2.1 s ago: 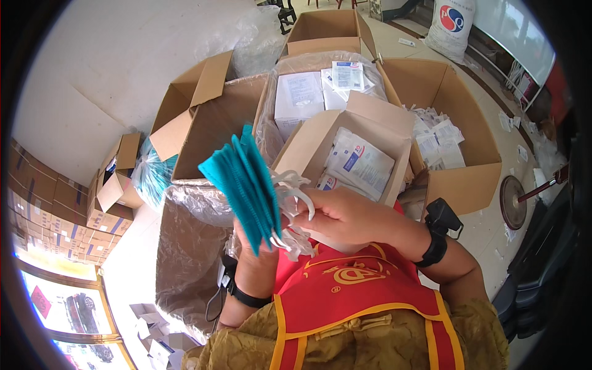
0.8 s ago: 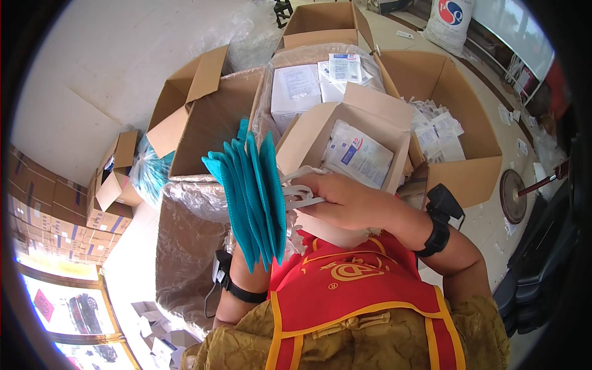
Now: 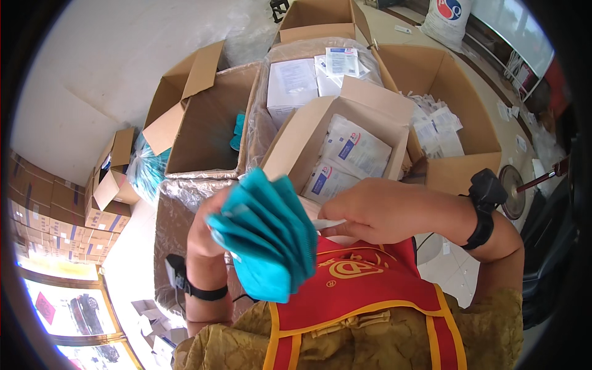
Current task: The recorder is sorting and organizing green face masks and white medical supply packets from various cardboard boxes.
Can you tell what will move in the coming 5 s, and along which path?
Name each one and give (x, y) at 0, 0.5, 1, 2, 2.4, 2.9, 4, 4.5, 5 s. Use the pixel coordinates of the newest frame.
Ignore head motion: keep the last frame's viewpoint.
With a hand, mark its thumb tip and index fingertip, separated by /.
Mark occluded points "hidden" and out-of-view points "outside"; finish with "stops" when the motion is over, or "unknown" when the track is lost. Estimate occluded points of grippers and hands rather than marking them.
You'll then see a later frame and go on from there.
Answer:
stack of teal face masks: (266, 236) (269, 254) (264, 253) (252, 226) (227, 210) (297, 239) (261, 242) (242, 223) (198, 205)
bunch of white elastic straps: (326, 225) (256, 220) (254, 224) (242, 207) (161, 233) (270, 218) (244, 215) (229, 209) (203, 160)
left hand: (231, 219)/(255, 196) (253, 247)/(247, 227) (246, 242)/(243, 222) (235, 233)/(237, 212) (212, 220)/(209, 210) (271, 235)/(279, 219) (243, 242)/(236, 225) (229, 228)/(220, 220) (184, 202)/(190, 187)
right hand: (335, 233)/(333, 222) (372, 258)/(386, 243) (431, 266)/(441, 257) (404, 262)/(413, 274) (461, 213)/(466, 241) (327, 208)/(324, 208) (418, 267)/(428, 262) (457, 263)/(461, 257) (475, 160)/(470, 169)

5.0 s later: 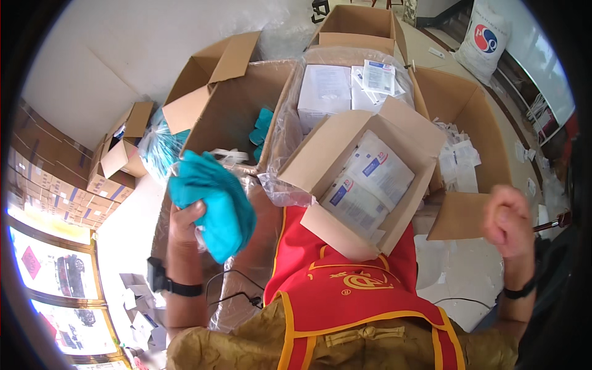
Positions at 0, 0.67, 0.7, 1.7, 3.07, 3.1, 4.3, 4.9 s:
stack of teal face masks: (215, 203) (203, 234) (204, 234) (197, 254) (231, 201) (232, 198) (318, 277) (262, 243)
bunch of white elastic straps: (227, 157) (253, 228) (256, 230) (261, 244) (285, 220) (284, 221) (310, 226) (260, 210)
left hand: (200, 199)/(207, 183) (253, 242)/(265, 224) (252, 248)/(264, 231) (246, 249)/(263, 250) (234, 196)/(259, 192) (234, 192)/(260, 187) (293, 265)/(295, 249) (243, 242)/(235, 227)
right hand: (499, 210)/(491, 216) (329, 238)/(328, 253) (323, 242)/(322, 256) (301, 226)/(284, 205) (305, 180)/(304, 192) (308, 185)/(307, 195) (364, 274)/(364, 264) (404, 282)/(405, 286)

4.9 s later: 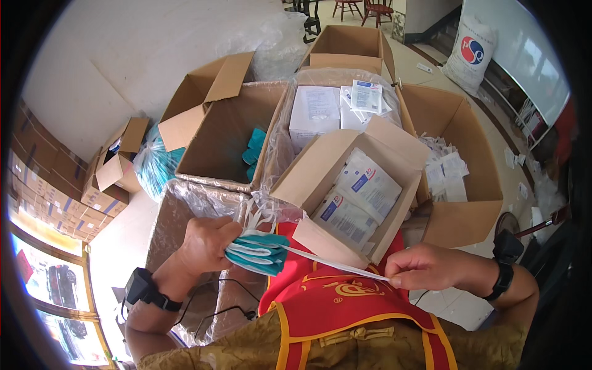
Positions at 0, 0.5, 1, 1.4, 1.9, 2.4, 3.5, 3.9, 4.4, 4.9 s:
stack of teal face masks: (258, 253) (202, 212) (271, 184) (224, 171) (214, 170) (321, 270) (264, 190) (254, 143) (251, 140) (240, 126)
bunch of white elastic straps: (257, 220) (143, 251) (320, 274) (296, 242) (289, 244) (321, 226) (331, 258) (298, 230) (293, 228) (288, 218)
left hand: (240, 252)/(233, 238) (194, 224)/(190, 216) (242, 195)/(263, 161) (220, 181)/(248, 167) (210, 184)/(246, 168) (297, 281)/(306, 249) (223, 194)/(253, 166) (235, 149)/(266, 150) (233, 146)/(260, 158) (220, 136)/(253, 136)
right hand: (394, 283)/(395, 288) (429, 262)/(429, 269) (340, 186)/(332, 206) (318, 228)/(304, 254) (319, 268)/(313, 273) (348, 253)/(347, 270) (348, 185)/(340, 207) (324, 200)/(291, 224) (310, 244)/(299, 266) (303, 261)/(298, 274)

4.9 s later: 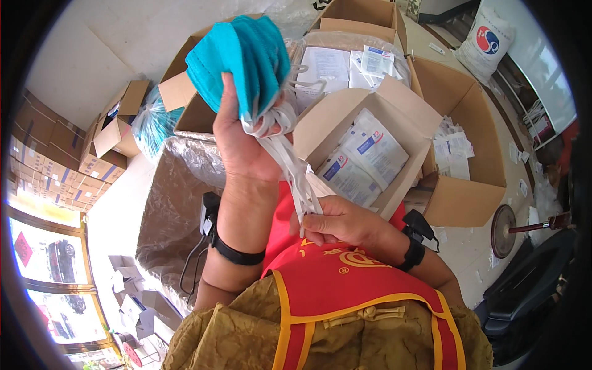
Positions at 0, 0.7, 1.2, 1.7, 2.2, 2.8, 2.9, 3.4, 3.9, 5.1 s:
stack of teal face masks: (240, 65) (338, 230) (265, 227) (256, 171) (325, 186) (392, 139) (393, 136) (376, 158) (353, 137) (323, 284)
bunch of white elastic straps: (289, 166) (354, 191) (275, 198) (225, 142) (336, 153) (353, 187) (359, 188) (358, 218) (345, 173) (353, 321)
left hand: (218, 76)/(255, 76) (312, 233)/(315, 210) (242, 223)/(230, 205) (246, 181)/(243, 158) (314, 197)/(317, 175) (327, 197)/(323, 169) (306, 178)/(295, 144) (339, 181)/(372, 155) (315, 153)/(321, 143) (281, 308)/(277, 305)
right hand: (302, 218)/(296, 233) (385, 203)/(388, 216) (421, 280)/(418, 291) (462, 230)/(452, 234) (451, 202)/(443, 197) (414, 139)/(414, 122) (413, 126)/(413, 106) (386, 135)/(368, 120) (368, 198)/(344, 153) (401, 327)/(423, 314)

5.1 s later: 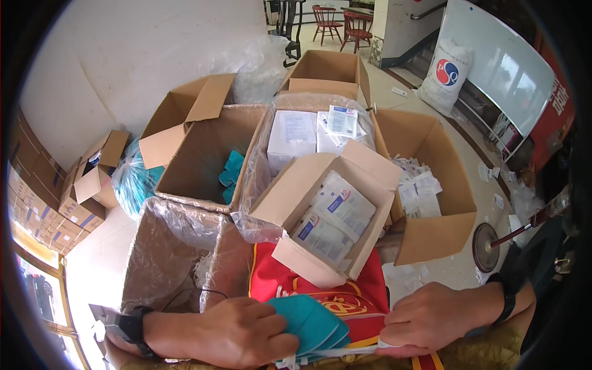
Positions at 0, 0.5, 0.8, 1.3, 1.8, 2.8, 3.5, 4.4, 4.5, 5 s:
stack of teal face masks: (307, 326) (301, 217) (296, 216) (326, 244) (235, 264) (276, 208) (234, 261) (331, 246) (329, 249) (298, 233)
bunch of white elastic straps: (338, 352) (325, 258) (318, 262) (339, 249) (293, 294) (302, 269) (407, 275) (318, 287) (318, 287) (319, 271)
left hand: (275, 348)/(271, 345) (282, 245)/(284, 240) (290, 246)/(289, 236) (318, 265)/(318, 252) (237, 303)/(231, 290) (267, 231)/(266, 224) (228, 285)/(223, 275) (299, 250)/(309, 238) (304, 260)/(317, 253) (274, 234)/(281, 229)
right hand: (383, 352)/(400, 339) (342, 235)/(329, 232) (332, 252)/(323, 248) (345, 241)/(342, 236) (434, 268)/(436, 262) (299, 271)/(285, 262) (414, 278)/(416, 278) (346, 230)/(330, 201) (342, 219)/(323, 202) (327, 261)/(308, 257)

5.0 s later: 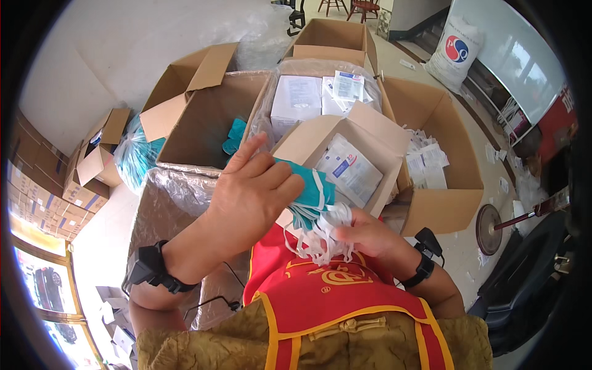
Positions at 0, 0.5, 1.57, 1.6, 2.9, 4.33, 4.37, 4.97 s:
stack of teal face masks: (305, 192) (304, 200) (282, 282) (252, 262) (302, 239) (273, 207) (276, 202) (305, 214)
bunch of white elastic straps: (326, 236) (340, 234) (400, 288) (428, 261) (335, 243) (378, 209) (367, 209) (342, 218)
left hand: (279, 193)/(287, 188) (273, 204)/(283, 193) (240, 303)/(251, 290) (228, 297)/(233, 283) (295, 255)/(287, 236) (244, 227)/(246, 216) (249, 221)/(252, 211) (289, 227)/(294, 210)
right hand: (334, 225)/(314, 222) (343, 230)/(334, 224) (408, 293)/(409, 278) (429, 280)/(428, 268) (327, 246)/(315, 245) (376, 218)/(367, 201) (362, 212)/(354, 198) (332, 248)/(315, 227)

